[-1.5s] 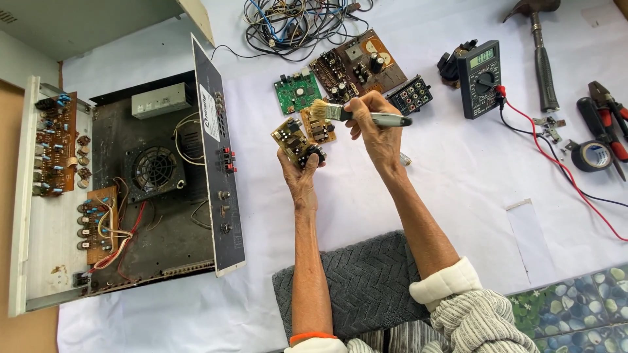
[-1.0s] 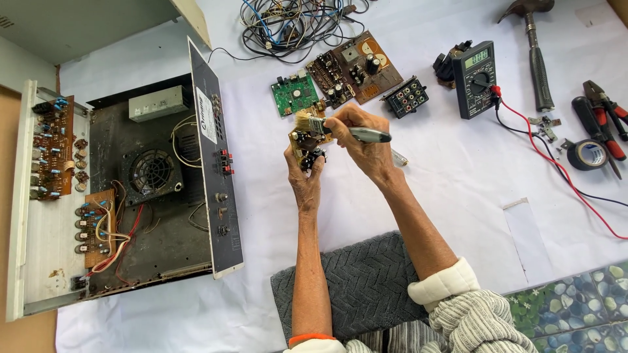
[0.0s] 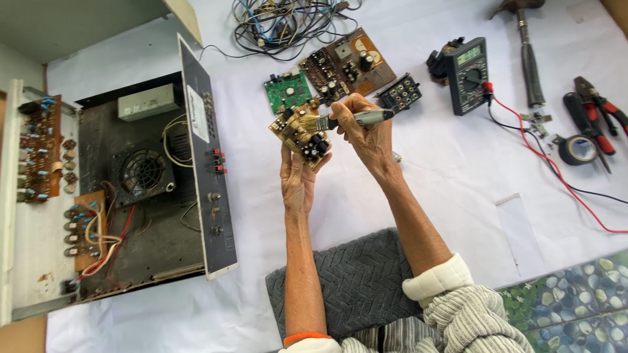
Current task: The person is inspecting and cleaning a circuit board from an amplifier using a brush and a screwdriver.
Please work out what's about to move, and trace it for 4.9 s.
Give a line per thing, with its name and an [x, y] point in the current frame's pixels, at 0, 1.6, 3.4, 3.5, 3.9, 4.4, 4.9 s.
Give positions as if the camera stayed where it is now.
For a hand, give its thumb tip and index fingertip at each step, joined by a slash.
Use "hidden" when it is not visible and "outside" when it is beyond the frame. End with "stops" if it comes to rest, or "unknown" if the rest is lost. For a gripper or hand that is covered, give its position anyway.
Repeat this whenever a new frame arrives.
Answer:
small yellow-brown circuit board with black connectors: [300, 136] hidden hidden hidden [279, 138] [278, 149] [276, 152]
paintbrush with gray handle: [346, 120] hidden [337, 125] [334, 128] [336, 123] [345, 128] [318, 152]
right hand: [331, 102]/[330, 115] [320, 128]/[317, 105] [320, 126]/[316, 135] [321, 129]/[312, 130] [324, 116]/[320, 115] [324, 118]/[331, 132] [301, 140]/[315, 154]

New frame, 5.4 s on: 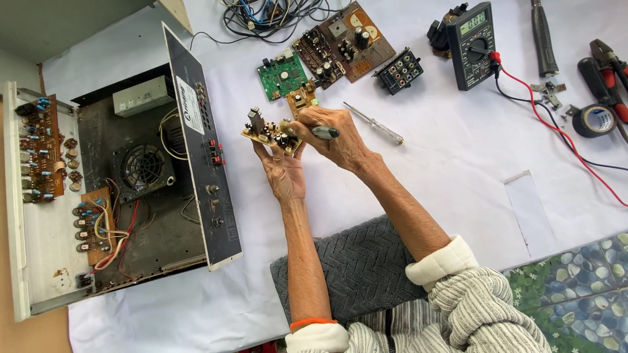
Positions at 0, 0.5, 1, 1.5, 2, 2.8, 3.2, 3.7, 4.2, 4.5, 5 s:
small yellow-brown circuit board with black connectors: [272, 134] [273, 129] [280, 126] [279, 126] [280, 127] [282, 129] [281, 131] [282, 130] stops
paintbrush with gray handle: [311, 131] [324, 119] [324, 119] [317, 120] [324, 101] [317, 108] [316, 109] [316, 108] [319, 104] [311, 112] [301, 122]
left hand: [272, 145]/[247, 132] [271, 146]/[255, 126] [277, 145]/[264, 122] [279, 143]/[265, 123] [284, 138]/[260, 120] [281, 144]/[266, 125] [279, 145]/[266, 128] [283, 143]/[267, 127] [285, 142]/[265, 126] [295, 140]/[268, 124] [298, 140]/[268, 125]
right hand: [291, 123]/[311, 135] [301, 110]/[317, 129] [298, 108]/[312, 124] [296, 108]/[309, 125] [304, 108]/[308, 101] [297, 113]/[300, 109] [296, 116]/[298, 112] [294, 114]/[298, 112] [299, 107]/[303, 105] [294, 117]/[299, 116] [288, 127]/[292, 127]

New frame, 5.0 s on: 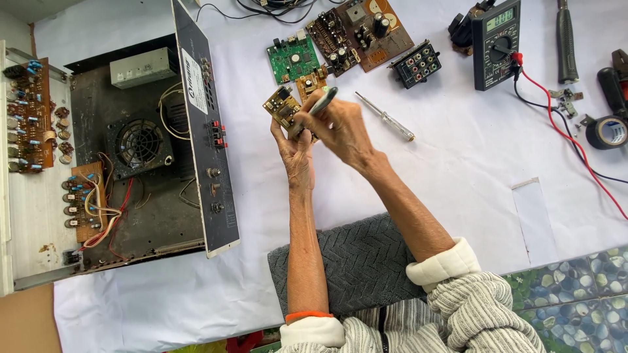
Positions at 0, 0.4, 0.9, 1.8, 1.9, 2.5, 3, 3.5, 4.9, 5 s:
small yellow-brown circuit board with black connectors: [289, 112] [287, 114] [283, 119] [285, 119] [284, 120] [302, 115] [295, 117] [304, 113] stops
paintbrush with gray handle: [314, 110] [317, 106] [343, 87] [341, 87] [347, 84] [350, 83] [340, 89] [354, 84] [337, 95] [329, 102]
left hand: [307, 128]/[276, 109] [304, 127]/[275, 109] [289, 130]/[267, 114] [291, 133]/[269, 113] [290, 134]/[268, 114] [314, 134]/[291, 109] [304, 131]/[283, 110] [296, 132]/[287, 104] [295, 126]/[279, 104] [296, 126]/[279, 103]
right hand: [300, 114]/[304, 114] [304, 107]/[308, 106] [325, 87]/[333, 91] [323, 83]/[328, 91] [332, 79]/[336, 86] [336, 75]/[339, 82] [321, 85]/[324, 86] [339, 74]/[338, 82] [315, 94]/[317, 97] [308, 101]/[311, 102]

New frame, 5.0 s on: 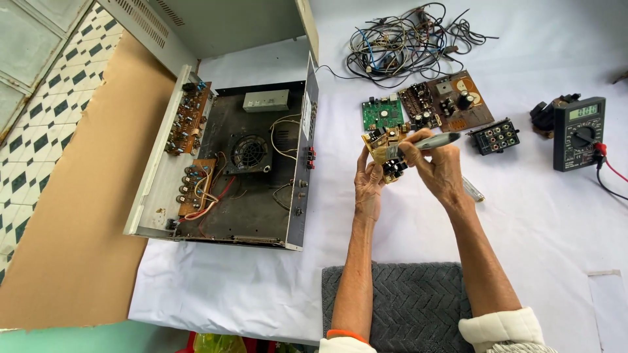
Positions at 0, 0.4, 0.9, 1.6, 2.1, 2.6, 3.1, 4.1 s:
small yellow-brown circuit board with black connectors: [385, 155] [377, 155] [372, 156] [370, 153] [368, 154] [368, 153] [366, 156] [363, 153]
left hand: [379, 163]/[367, 143] [372, 163]/[360, 146] [369, 163]/[357, 146] [369, 162]/[357, 142] [369, 159]/[357, 141] [369, 159]/[356, 141] [367, 159]/[355, 142] [362, 158]/[346, 145]

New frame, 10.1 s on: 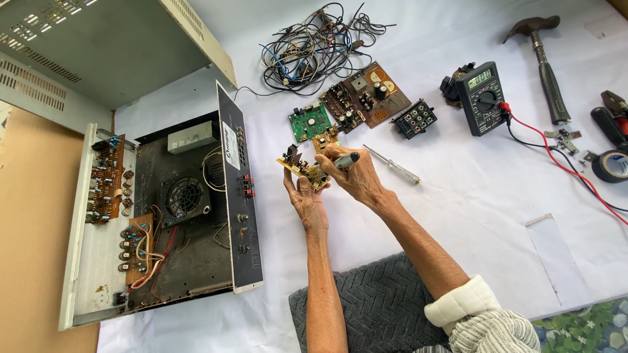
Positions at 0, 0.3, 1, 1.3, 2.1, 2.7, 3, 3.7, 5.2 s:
paintbrush with gray handle: [334, 165] [335, 164] [349, 153] [352, 150] [342, 160] [345, 155] [349, 152] [346, 152] [351, 150]
left hand: [301, 176]/[285, 165] [301, 176]/[283, 165] [295, 178]/[283, 164] [293, 180]/[283, 165] [293, 181]/[273, 171] [297, 180]/[285, 163] [315, 178]/[296, 161] [322, 179]/[299, 161] [305, 181]/[280, 170]
right hand: [316, 154]/[326, 165] [317, 154]/[327, 163] [325, 143]/[333, 156] [332, 141]/[337, 154] [321, 154]/[333, 168] [330, 141]/[332, 155] [333, 139]/[336, 154] [338, 137]/[338, 152] [339, 136]/[342, 152]

